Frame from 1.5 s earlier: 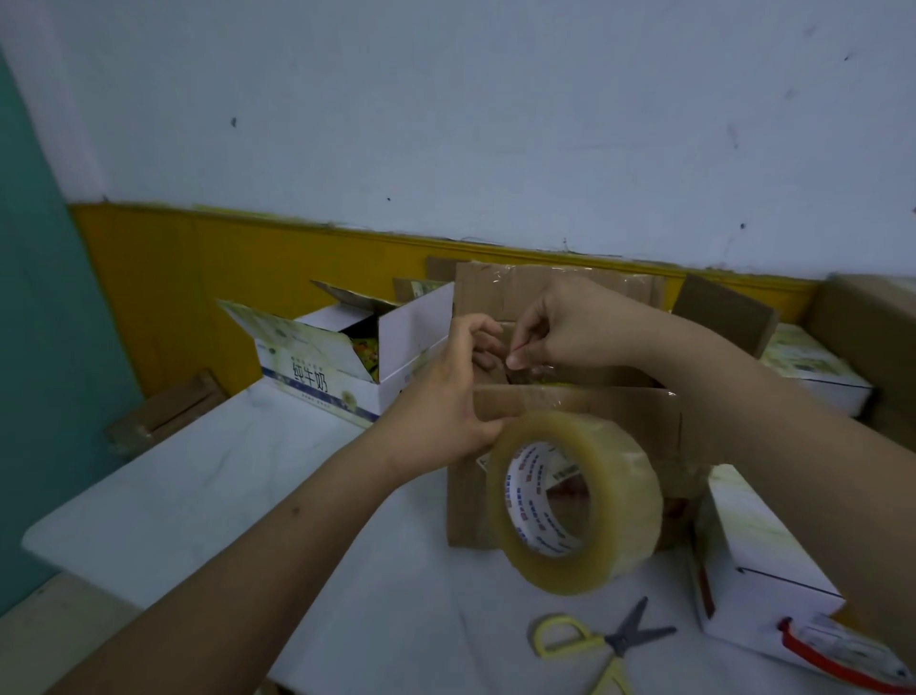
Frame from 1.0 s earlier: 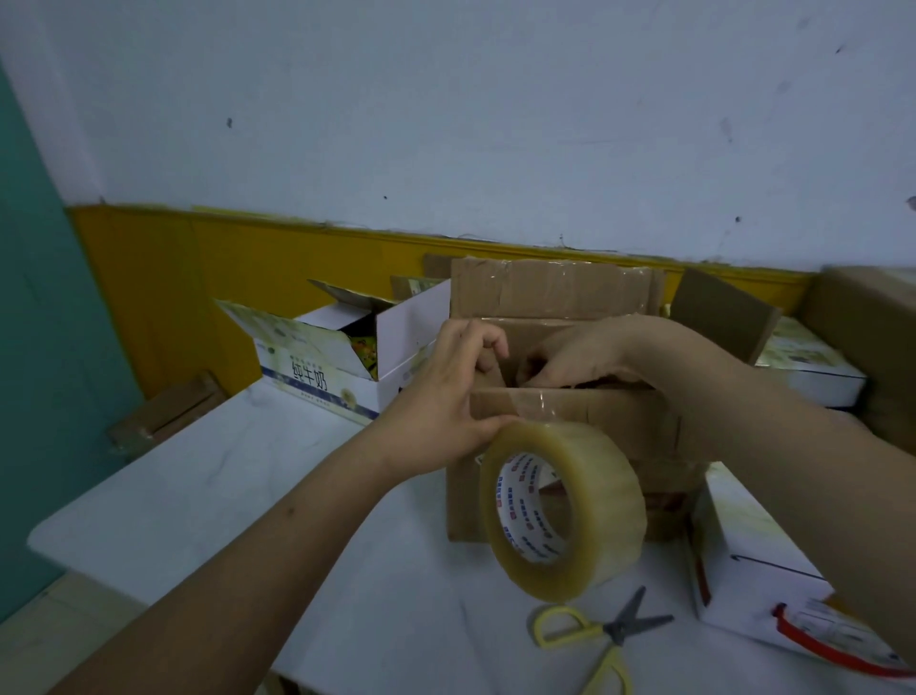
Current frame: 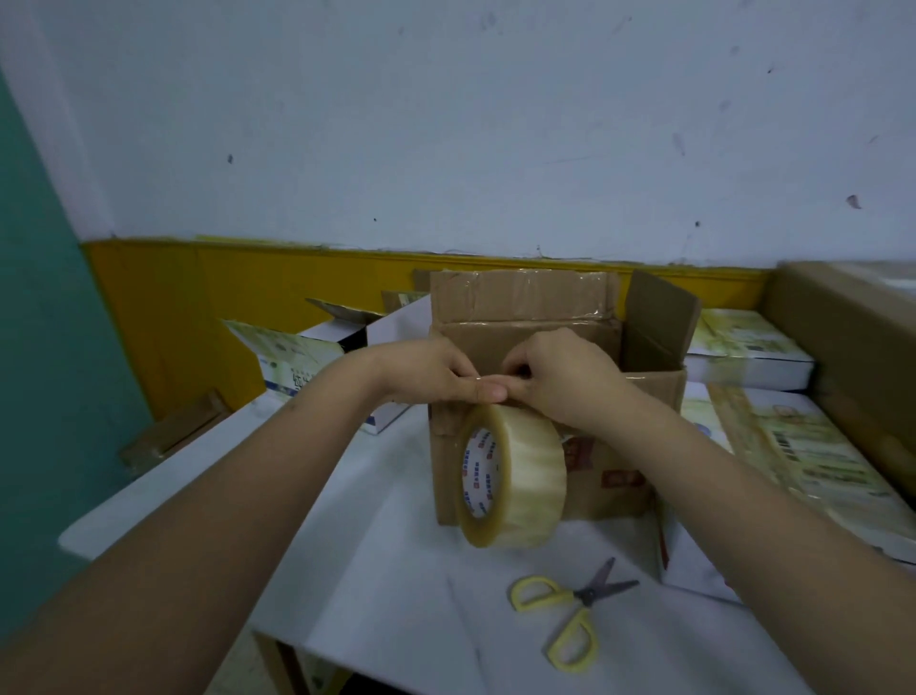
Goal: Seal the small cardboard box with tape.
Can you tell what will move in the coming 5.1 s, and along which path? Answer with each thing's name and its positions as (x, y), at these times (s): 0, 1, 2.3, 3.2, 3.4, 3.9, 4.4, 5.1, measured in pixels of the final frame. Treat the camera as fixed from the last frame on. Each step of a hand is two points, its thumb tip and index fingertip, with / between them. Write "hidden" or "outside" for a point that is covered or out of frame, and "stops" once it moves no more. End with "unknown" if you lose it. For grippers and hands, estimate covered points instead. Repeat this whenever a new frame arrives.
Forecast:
roll of clear packing tape: (511, 476) (500, 563) (503, 425) (506, 471) (505, 474) (513, 490) stops
yellow-handled scissors: (575, 602) (575, 602) (575, 602) (575, 602) (575, 602) (610, 667) (622, 471) (558, 410)
left hand: (518, 392)/(460, 411) (496, 392)/(514, 348) (515, 330)/(509, 355) (515, 393)/(520, 332) (512, 390)/(494, 335) (500, 416)/(464, 426) (513, 429)/(507, 418) (514, 419)/(510, 419)
right hand: (486, 375)/(503, 389) (481, 499)/(462, 549) (479, 409)/(470, 410) (573, 456)/(560, 497) (559, 565)/(589, 598) (612, 655)/(627, 648) (616, 497)/(620, 506) (550, 426)/(580, 439)

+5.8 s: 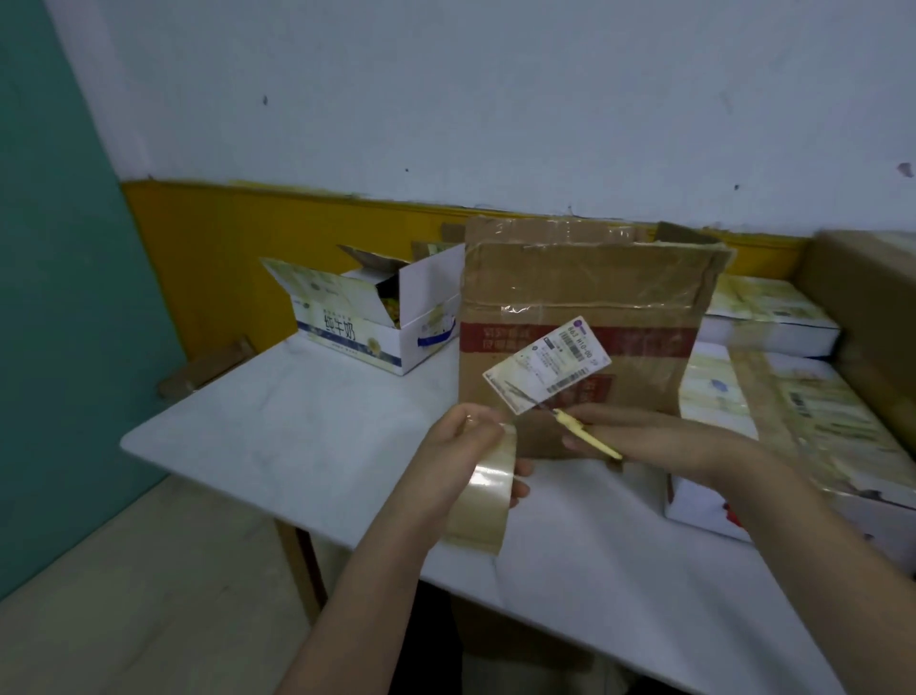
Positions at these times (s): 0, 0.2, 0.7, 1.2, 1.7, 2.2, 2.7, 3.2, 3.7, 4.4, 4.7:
small brown cardboard box with red stripe: (580, 341) (580, 341) (580, 341) (580, 341) (580, 341) (580, 341) (583, 341) (580, 348) (574, 348) (568, 362) (564, 371)
roll of clear packing tape: (482, 487) (449, 491) (441, 499) (321, 563) (315, 617) (351, 600) hidden hidden hidden hidden hidden
yellow-handled scissors: (564, 418) (562, 470) (552, 480) (545, 488) stops
left hand: (502, 428)/(504, 424) (469, 428)/(470, 429) (441, 429)/(453, 434) (337, 482)/(328, 436) (352, 513)/(302, 476) (354, 493)/(277, 473) (471, 285)/(451, 269) (530, 310)/(497, 276) (531, 297)/(503, 282) (493, 262)/(489, 290) (515, 260)/(441, 202)
right hand: (560, 441)/(541, 433) (552, 479)/(573, 467) (472, 441)/(483, 439) (332, 466)/(351, 481) (348, 493)/(366, 500) (365, 485)/(411, 451) (551, 237)/(578, 217) (516, 286)/(562, 262) (548, 306)/(594, 219) (666, 250)/(681, 230) (649, 283)/(654, 255)

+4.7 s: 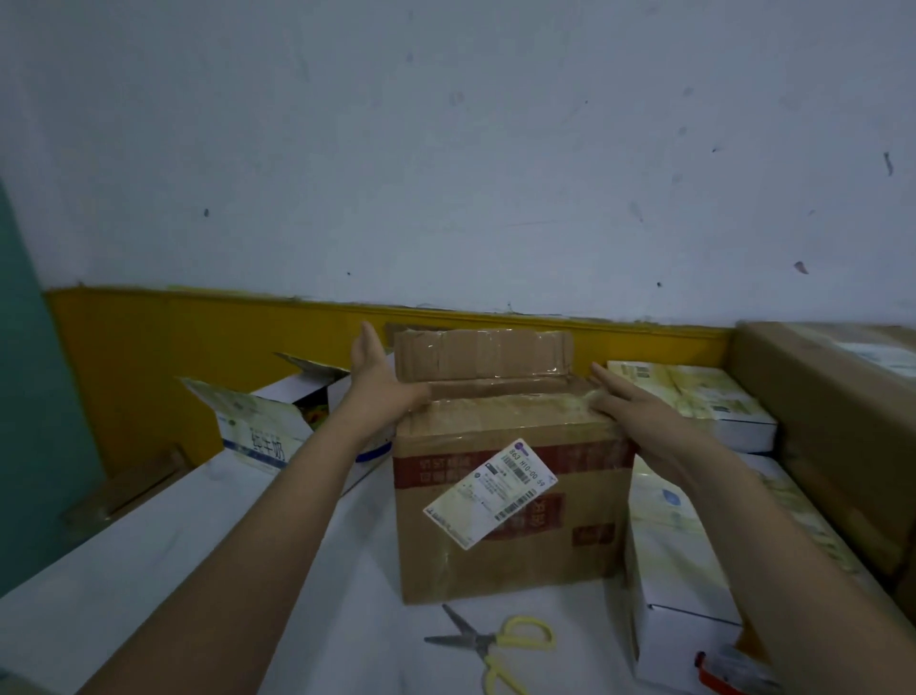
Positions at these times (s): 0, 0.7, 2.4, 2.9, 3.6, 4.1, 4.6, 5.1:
small brown cardboard box with red stripe: (512, 484) (516, 486) (501, 478) (501, 478) (513, 461) (509, 473) (505, 484) (512, 482)
roll of clear packing tape: hidden hidden outside (393, 371) (498, 304) (506, 329) (527, 360) (523, 361)
left hand: (444, 378)/(366, 320) (425, 396)/(455, 385) outside (438, 312)/(436, 304) (482, 298)/(466, 305) (499, 336)/(462, 334) (521, 357)/(496, 349) (537, 349)/(512, 325)
right hand: (584, 394)/(587, 362) (541, 377)/(536, 369) outside (477, 250)/(481, 266) (535, 193)/(542, 207) (545, 234)/(555, 245) (589, 349)/(590, 363) (596, 366)/(601, 379)

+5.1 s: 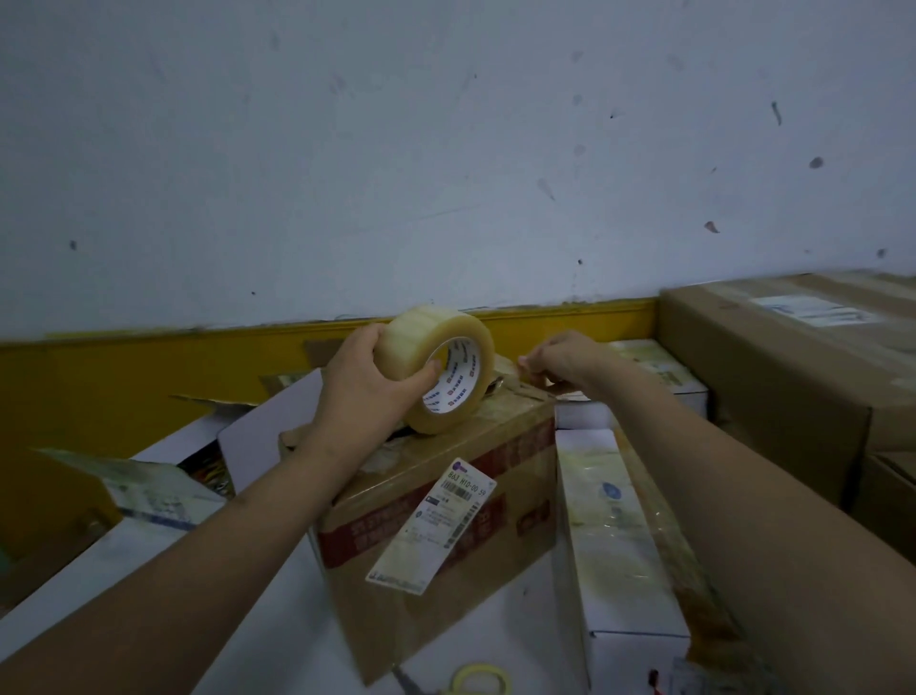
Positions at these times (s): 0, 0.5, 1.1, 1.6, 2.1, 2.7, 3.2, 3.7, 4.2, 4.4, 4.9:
small brown cardboard box with red stripe: (432, 513) (435, 515) (447, 505) (448, 500) (445, 505) (426, 494) stops
roll of clear packing tape: (435, 370) (438, 364) (291, 412) (147, 552) (210, 594) (226, 607) (286, 615) (324, 633) (331, 624) (320, 644) (319, 641)
yellow-handled scissors: (451, 688) (451, 688) (451, 688) (451, 688) (451, 688) (451, 688) (451, 688) (509, 665) (534, 622) (463, 554) (411, 515)
left hand: (439, 358)/(411, 334) (439, 369)/(410, 337) (332, 383)/(359, 314) (192, 485)/(309, 437) (239, 537)/(302, 438) (278, 477)/(292, 499) (337, 497)/(350, 525) (366, 514)/(392, 537) (374, 521)/(395, 543) (374, 531)/(388, 546) (362, 532)/(387, 555)
right hand: (519, 360)/(526, 374) (534, 425)/(533, 427) (478, 372)/(477, 356) (478, 368)/(472, 348) (380, 407)/(427, 368) (316, 440)/(347, 406) (397, 621)/(438, 650) (520, 691)/outside (519, 684)/(560, 686) (412, 593)/(472, 613) (364, 544)/(420, 566)

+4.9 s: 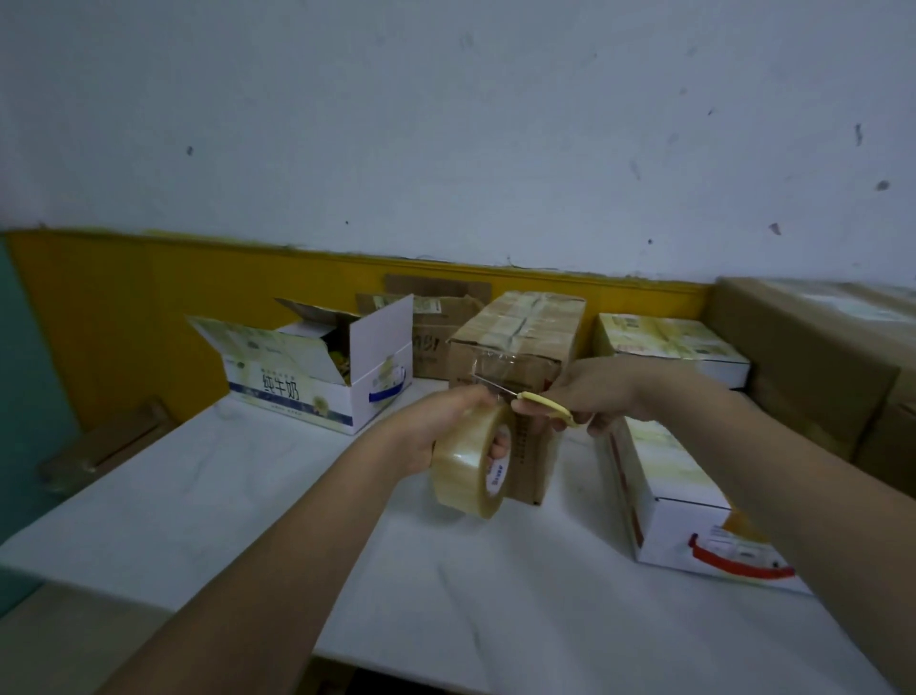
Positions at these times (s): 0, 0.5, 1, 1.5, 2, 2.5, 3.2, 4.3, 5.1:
small brown cardboard box with red stripe: (518, 387) (518, 387) (518, 387) (518, 387) (518, 387) (518, 387) (519, 401) (496, 361) (481, 338)
roll of clear packing tape: (474, 459) (419, 518) (352, 562) outside outside outside hidden hidden hidden
yellow-handled scissors: (527, 398) (533, 517) (528, 520) stops
left hand: (498, 399)/(509, 422) (449, 463)/(455, 455) (374, 499)/(387, 474) (245, 582)/(227, 545) (286, 590)/(221, 557) (291, 527)/(238, 513) (505, 316)/(478, 291) (488, 349)/(445, 337) (409, 323)/(390, 346)
right hand: (509, 402)/(536, 431) (543, 519)/(557, 530) (365, 479)/(373, 477) (258, 549)/(269, 568) (310, 563)/(331, 561) (374, 494)/(384, 479) (491, 365)/(497, 342) (498, 386)/(534, 337) (526, 347)/(570, 349)

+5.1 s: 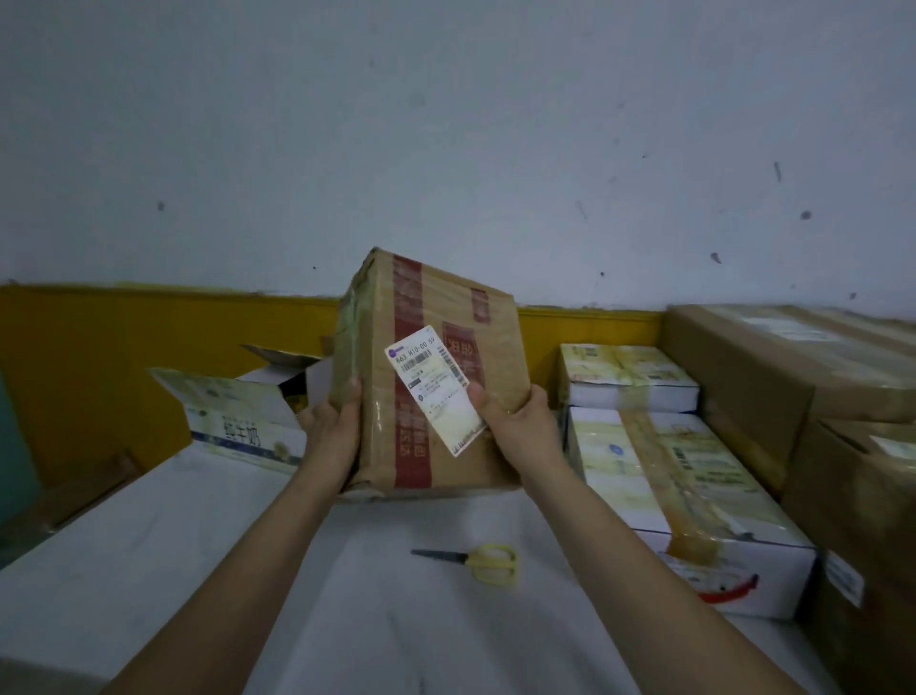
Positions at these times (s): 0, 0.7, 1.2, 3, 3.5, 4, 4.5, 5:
small brown cardboard box with red stripe: (429, 375) (441, 374) (445, 441) (445, 441) (445, 441) (445, 441) (445, 441) (472, 435)
roll of clear packing tape: hidden hidden hidden (398, 352) (370, 341) (312, 347) (355, 411) (367, 422)
left hand: (355, 365)/(343, 388) (413, 327)/(401, 307) (364, 384)/(366, 380) (444, 284)/(449, 307) (426, 290)/(385, 336) (387, 345)/(340, 350) (415, 377)/(369, 395) (415, 382)/(404, 416)
right hand: (469, 383)/(518, 382) (501, 368)/(515, 397) (510, 354)/(533, 335) (463, 302)/(465, 309) (494, 309)/(510, 321) (521, 372)/(537, 383) (505, 406)/(506, 409) (477, 373)/(486, 386)

